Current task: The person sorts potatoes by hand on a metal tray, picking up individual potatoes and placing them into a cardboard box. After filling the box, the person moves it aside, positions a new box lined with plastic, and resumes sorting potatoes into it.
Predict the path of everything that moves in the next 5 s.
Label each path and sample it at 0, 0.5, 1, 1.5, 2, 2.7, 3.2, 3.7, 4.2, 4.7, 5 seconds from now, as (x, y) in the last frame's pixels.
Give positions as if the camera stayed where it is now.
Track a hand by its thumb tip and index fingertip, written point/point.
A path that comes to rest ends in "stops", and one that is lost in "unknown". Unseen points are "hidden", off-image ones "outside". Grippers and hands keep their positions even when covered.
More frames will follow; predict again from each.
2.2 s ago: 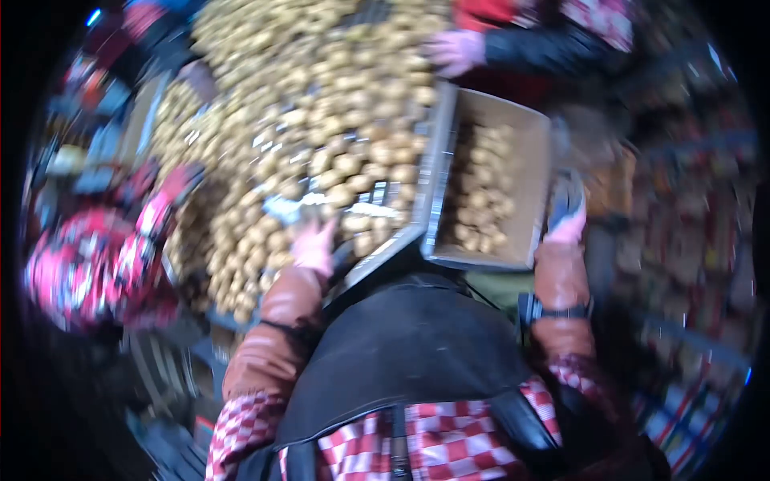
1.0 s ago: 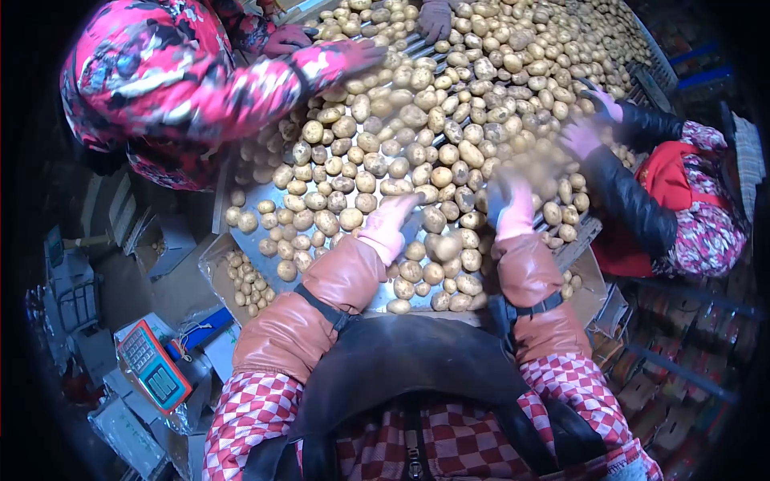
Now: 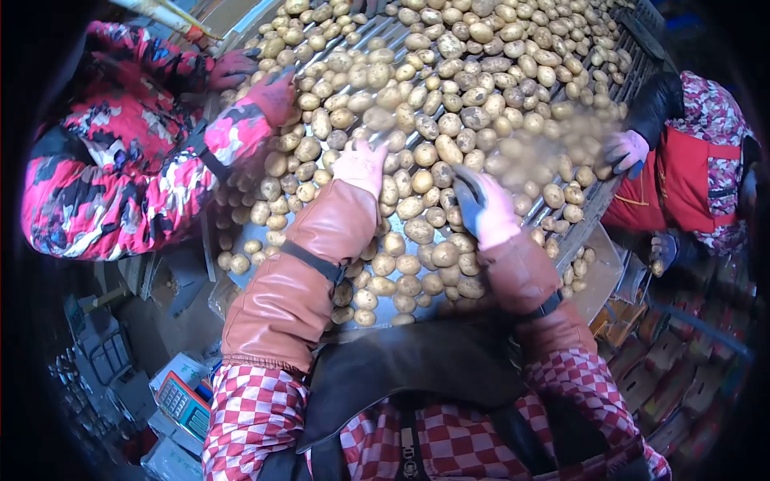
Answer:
pair of small potatoes: hidden hidden (367, 205) (383, 272) (426, 304) (428, 302) (424, 291) hidden hidden hidden hidden
round potato: hidden hidden (448, 146) (449, 154) (552, 250) (665, 361) hidden hidden hidden hidden hidden
left hand: (376, 159)/(384, 147) (366, 153)/(369, 142) (375, 207)/(374, 180) (394, 242)/(412, 250) (452, 281)/(450, 287) (445, 270)/(454, 285) (392, 271)/(431, 256) (262, 339)/(249, 330) (279, 329)/(269, 322) (309, 313)/(303, 301) (360, 282)/(346, 260)
right hand: (462, 187)/(462, 169) (488, 173)/(495, 146) (464, 170)/(457, 151) (454, 153)/(443, 139) (539, 260)/(560, 232) (663, 355)/(669, 363) (573, 292)/(582, 273) (464, 253)/(466, 229) (479, 201)/(478, 182) (498, 219)/(494, 193) (485, 257)/(487, 225)

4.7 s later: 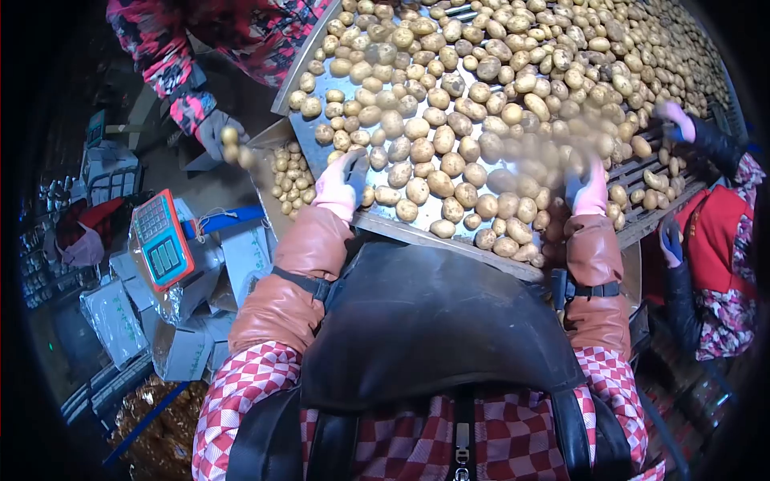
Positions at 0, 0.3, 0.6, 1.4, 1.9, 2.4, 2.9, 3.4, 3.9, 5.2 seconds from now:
large oval potato: hidden (567, 177) (580, 209) (574, 299) hidden hidden hidden hidden hidden hidden
small potato: hidden hidden hidden hidden hidden hidden hidden (587, 190) (584, 209) (558, 232)
left hand: (368, 163)/(366, 152) (436, 156)/(433, 131) (462, 212)/(478, 191) (489, 192)/(503, 178) (467, 184)/(477, 167) (460, 180)/(472, 167) (473, 172)/(481, 159) (510, 191)/(524, 176) (522, 182)/(534, 164) (549, 212)/(551, 191)
right hand: (574, 170)/(582, 144) (565, 180)/(573, 157) (607, 216)/(582, 196) (578, 313)/(594, 311) (591, 324)/(589, 304) (567, 187)/(583, 177) (604, 170)/(611, 170) (609, 192)/(591, 175) (595, 209)/(595, 199) (536, 227)/(555, 197)

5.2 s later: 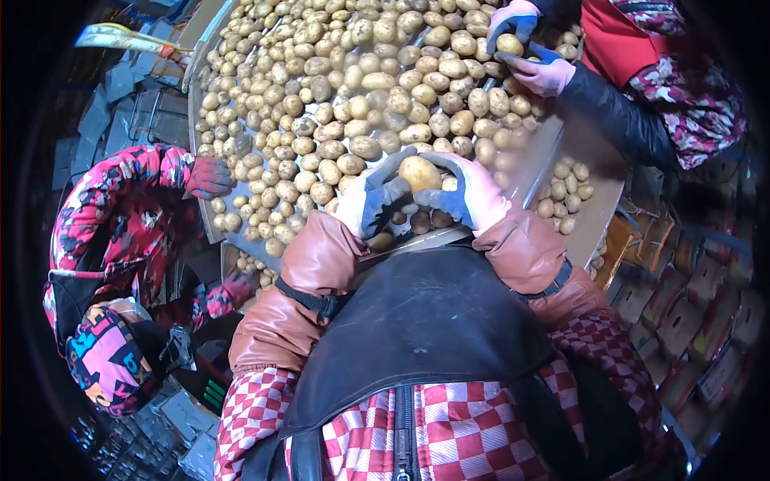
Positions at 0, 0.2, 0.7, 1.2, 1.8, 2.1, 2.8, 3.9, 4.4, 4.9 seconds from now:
small potato: (449, 185) (502, 225) (567, 282) (599, 259) hidden hidden hidden hidden hidden hidden
large yellow potato: (420, 176) (455, 180) hidden hidden hidden hidden hidden hidden hidden hidden
large round potato: hidden hidden hidden hidden (503, 112) (529, 135) hidden hidden hidden hidden
small potato: hidden hidden hidden hidden hidden hidden hidden (357, 238) (305, 285) (287, 315)
left hand: (413, 182)/(416, 156) (422, 174)/(432, 179) (446, 189)/(448, 202) (414, 202)/(423, 210) (406, 197)/(416, 199) (406, 190)/(416, 194) (431, 196)/(434, 203) (367, 246)/(373, 227) (299, 279)/(316, 271) (294, 314)/(299, 308)
right hand: (419, 200)/(425, 157) (454, 199)/(457, 162) (589, 269)/(578, 262) (591, 244)/(587, 239) (502, 136)/(508, 103) (512, 149)/(537, 121) (620, 256)/(622, 254) (477, 162)/(474, 149) (469, 154)/(468, 136) (468, 205)/(468, 169)

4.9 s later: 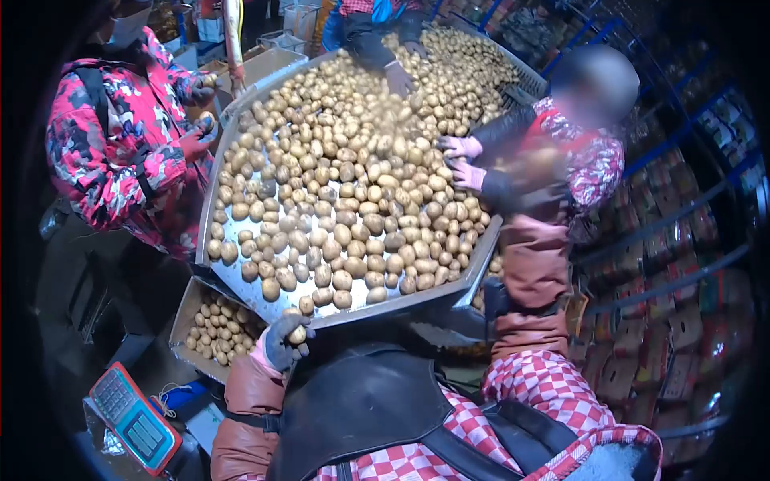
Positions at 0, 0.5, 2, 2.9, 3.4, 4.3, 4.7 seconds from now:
cardboard box of small potatoes: (217, 329) (217, 329) (233, 355) (222, 343) stops
clear plastic liner: (213, 329) (213, 329) (232, 353) (217, 343) stops
pair of small yellow potatoes: (539, 166) (366, 229) (341, 322) (303, 363) stops
left hand: (304, 334)/(314, 326) (296, 317)/(306, 321) (274, 388)/(280, 384) (207, 314)/(191, 316) (250, 358)/(244, 344) (262, 353)/(258, 351) (264, 353)/(256, 351)
right hand: (505, 190)/(499, 183) (360, 245)/(358, 210) (320, 299)/(327, 319) (294, 352)/(294, 358) (298, 356)/(301, 363) (290, 357)/(292, 360) (295, 359)/(295, 362)

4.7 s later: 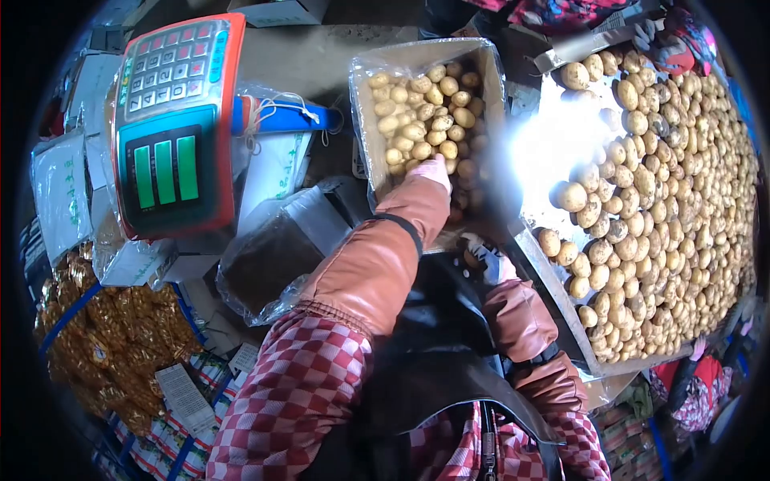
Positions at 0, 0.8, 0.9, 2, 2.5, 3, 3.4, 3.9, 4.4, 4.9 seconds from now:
cardboard box of small potatoes: (428, 130) (428, 130) (428, 130) (431, 148) (433, 151) (429, 164) (428, 157) (423, 140) stops
clear plastic liner: (426, 126) (426, 126) (426, 126) (423, 146) (425, 150) (426, 156) (426, 148) (415, 150) (432, 137) (450, 105)
pair of small yellow potatoes: (472, 257) (471, 263) (470, 262) (471, 258) (478, 268) (466, 298) (469, 302) (544, 271) hidden hidden
left hand: (446, 180)/(440, 164) (425, 99)/(411, 88) (420, 101)/(407, 89) (405, 88)/(396, 66) (412, 264)/(415, 251) (417, 279)/(407, 271) (419, 272)/(412, 266) (394, 223)/(361, 201) (475, 246)/(483, 230) (474, 250)/(472, 241)
right hand: (474, 242)/(467, 238) (476, 271)/(472, 244) (476, 270)/(472, 244) (475, 265)/(472, 239) (483, 277)/(478, 251) (473, 310)/(462, 273) (476, 314)/(466, 275) (546, 284)/(546, 246) (657, 265)/(672, 255) (653, 275)/(668, 261)

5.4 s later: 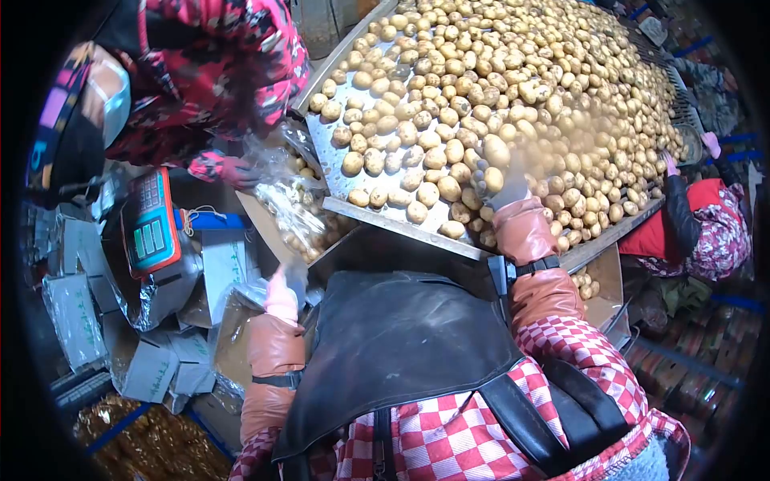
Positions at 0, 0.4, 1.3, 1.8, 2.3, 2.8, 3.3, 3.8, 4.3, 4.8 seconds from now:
white cardboard box lined with plastic: (244, 337) (244, 337) (238, 350) (251, 379) (226, 390) (268, 257) (400, 177) (443, 179) (414, 164) (346, 167)
pair of small yellow potatoes: (493, 180) hidden hidden (353, 278) (357, 234) (418, 200) (398, 168) (456, 155) (450, 152) hidden
large yellow potato: (496, 152) (500, 153) (491, 187) (335, 260) (335, 217) (349, 76) hidden hidden hidden hidden
left hand: (290, 269)/(291, 260) (302, 295)/(300, 288) (257, 347)/(269, 343) (274, 397)/(284, 394) (208, 442)/(212, 436) (207, 227)/(206, 220) (288, 136)/(311, 120) (349, 155)/(349, 138) (267, 199)/(283, 194) (250, 181)/(249, 174)
right hand: (518, 147)/(487, 148) (507, 162)/(498, 150) (502, 178)/(482, 176) (333, 249)/(328, 247) (341, 202)/(320, 209) (382, 184)/(295, 56) (584, 121)/(570, 107) (530, 246)/(521, 236) (463, 264)/(479, 227) (505, 250)/(502, 237)

